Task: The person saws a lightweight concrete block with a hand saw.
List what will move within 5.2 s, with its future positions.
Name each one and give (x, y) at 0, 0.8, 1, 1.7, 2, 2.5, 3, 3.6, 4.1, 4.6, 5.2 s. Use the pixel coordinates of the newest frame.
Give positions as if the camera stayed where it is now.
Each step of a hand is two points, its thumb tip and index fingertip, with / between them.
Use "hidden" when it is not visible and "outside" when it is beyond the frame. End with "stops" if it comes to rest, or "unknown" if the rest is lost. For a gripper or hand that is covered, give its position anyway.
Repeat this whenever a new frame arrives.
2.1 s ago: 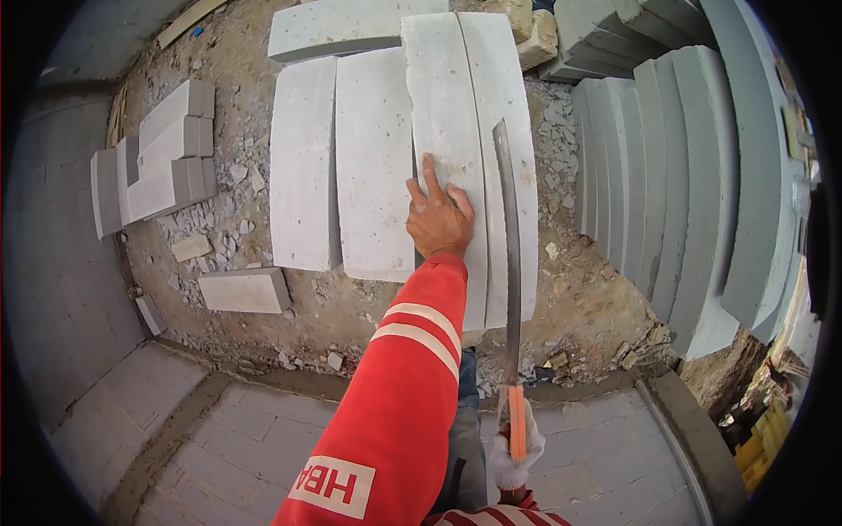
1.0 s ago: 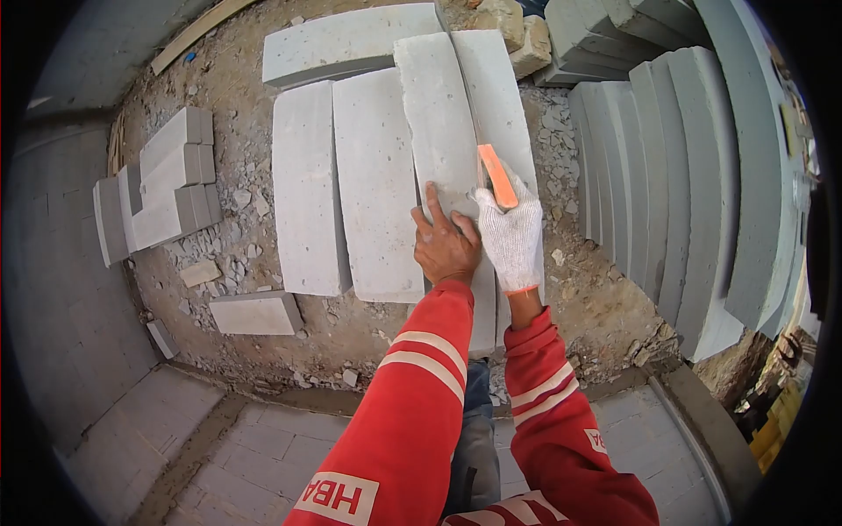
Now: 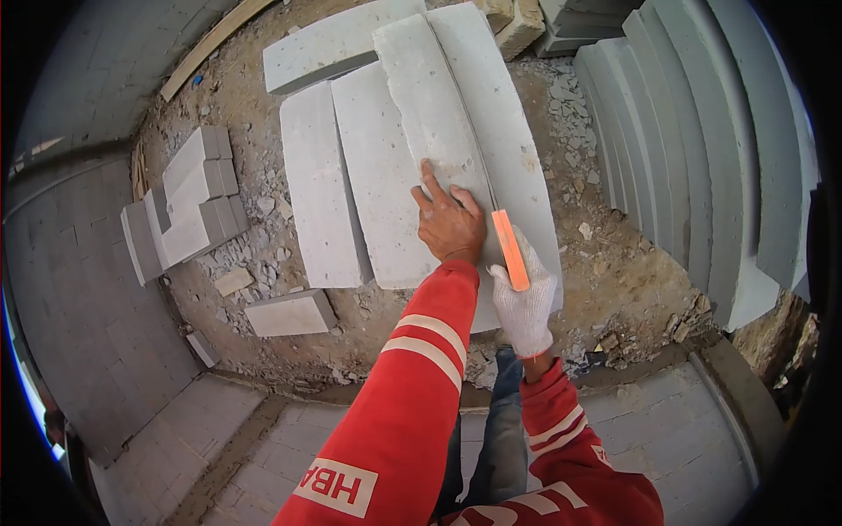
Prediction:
hand saw with orange handle: (496, 208) (496, 191) (513, 261) (474, 119) (513, 237) (506, 233) (499, 210) (511, 270) (480, 149) (500, 213) (466, 108)
right hand: (496, 274)/(514, 236) (496, 259)/(510, 221) (510, 323)/(525, 286) (481, 175)/(489, 154) (515, 288)/(521, 251) (508, 289)/(519, 252) (501, 274)/(513, 236) (508, 338)/(526, 300) (481, 210)/(492, 180) (503, 273)/(516, 235) (469, 174)/(480, 146)

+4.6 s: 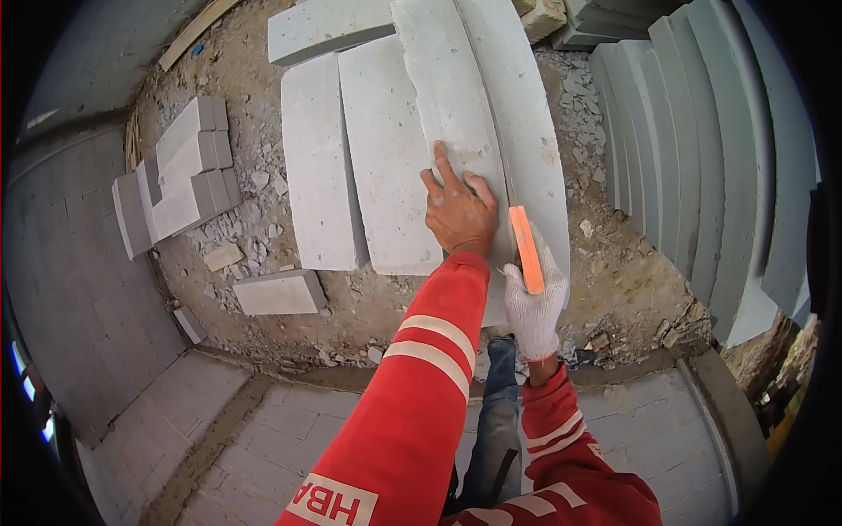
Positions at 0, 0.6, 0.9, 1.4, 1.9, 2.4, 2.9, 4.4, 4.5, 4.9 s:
hand saw with orange handle: (514, 205) (490, 91) (523, 255) (523, 263) (525, 277) (521, 313) (520, 297) (522, 288) (521, 284) (540, 293)
right hand: (512, 268)/(529, 230) (487, 162)/(501, 133) (521, 321)/(533, 282) (524, 322)/(533, 283) (522, 338)/(534, 304) (511, 373)/(528, 343) (507, 357)/(528, 325) (515, 374)/(534, 344) (513, 356)/(532, 326) (534, 391)/(554, 358)

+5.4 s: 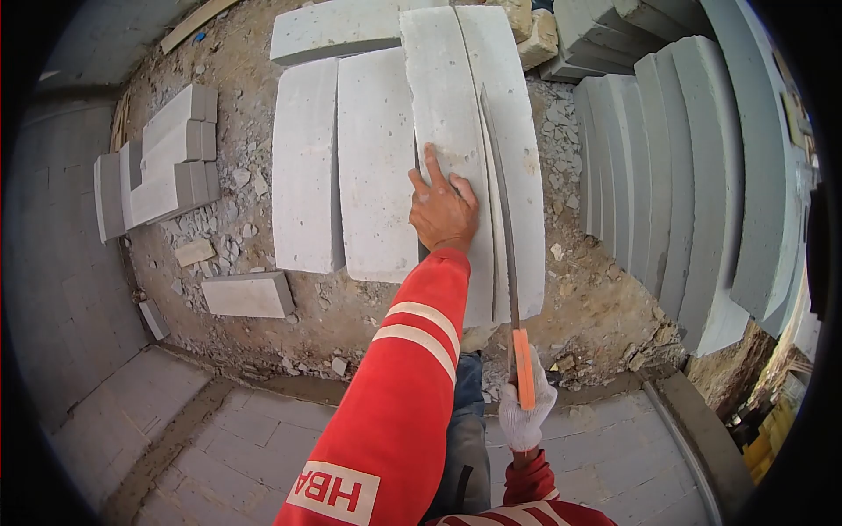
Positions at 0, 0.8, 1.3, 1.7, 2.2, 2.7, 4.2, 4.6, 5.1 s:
hand saw with orange handle: (513, 287) (502, 241) (500, 198) (490, 142) (480, 89) (476, 70) (498, 224) (478, 73) (480, 96)
right hand: (505, 381)/(527, 346) (495, 308)/(514, 272) (499, 257)/(510, 228) (484, 190)/(496, 168) (475, 142)/(488, 123) (473, 120)/(481, 111) (489, 278)/(507, 238) (468, 120)/(478, 111) (475, 148)/(490, 123)

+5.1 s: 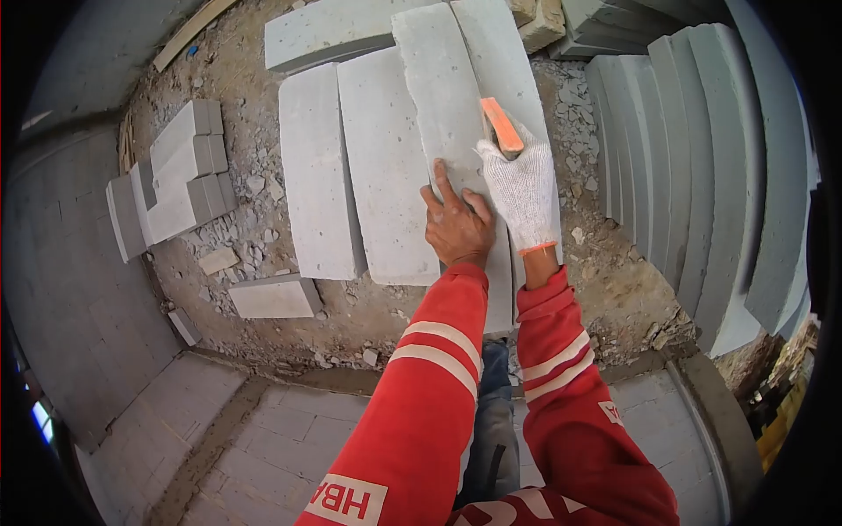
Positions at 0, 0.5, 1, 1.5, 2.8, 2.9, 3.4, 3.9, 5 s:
hand saw with orange handle: (487, 104) (512, 208) (519, 271) (515, 244) (506, 187) (496, 134) (500, 163) (509, 197) (512, 241)
right hand: (486, 162)/(500, 132) (509, 278)/(525, 242) (509, 330)/(529, 292) (507, 294)/(525, 251) (503, 253)/(517, 216) (492, 196)/(503, 164) (499, 233)/(511, 198) (506, 259)/(517, 226) (506, 312)/(527, 276)

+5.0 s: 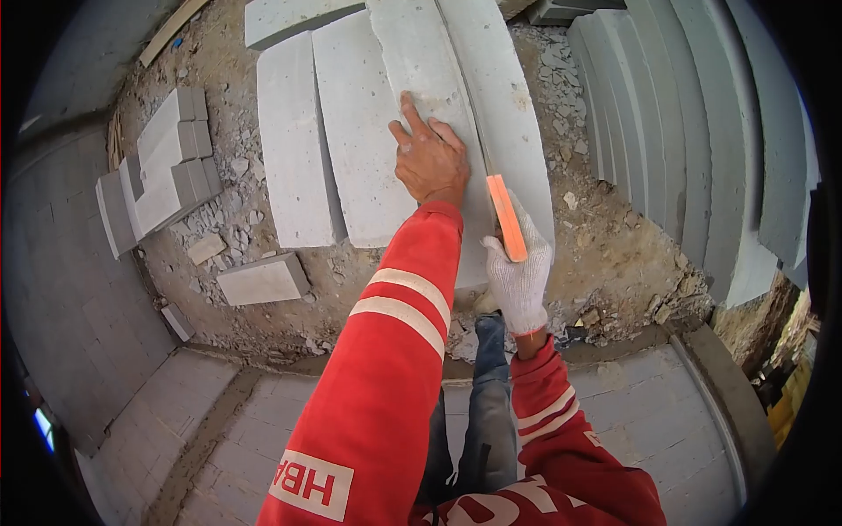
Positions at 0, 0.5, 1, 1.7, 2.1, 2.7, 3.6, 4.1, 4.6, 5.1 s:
hand saw with orange handle: (492, 176) (497, 201) (501, 252) (499, 304) (509, 371) (513, 283) (507, 283) (507, 272) (532, 248) (518, 207)
right hand: (492, 258)/(512, 213) (496, 275)/(514, 234) (495, 327)/(514, 287) (499, 393)/(512, 365) (520, 464)/(530, 437) (507, 378)/(526, 346) (503, 343)/(522, 308) (504, 343)/(521, 307) (529, 367)/(549, 327) (529, 327)/(537, 277)

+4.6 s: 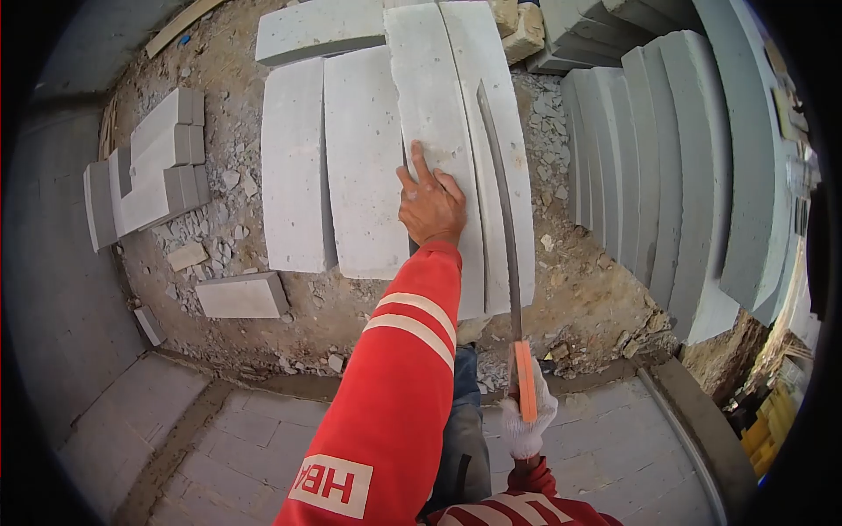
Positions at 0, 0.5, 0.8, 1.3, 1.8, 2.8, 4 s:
hand saw with orange handle: (514, 292) (505, 257) (497, 266) (469, 103) (463, 81) (489, 239) (482, 158)
right hand: (507, 395)/(526, 362) (509, 361)/(519, 319) (503, 363)/(511, 322) (466, 152)/(475, 129) (460, 128)/(471, 118) (489, 313)/(504, 270) (481, 212)/(493, 192)

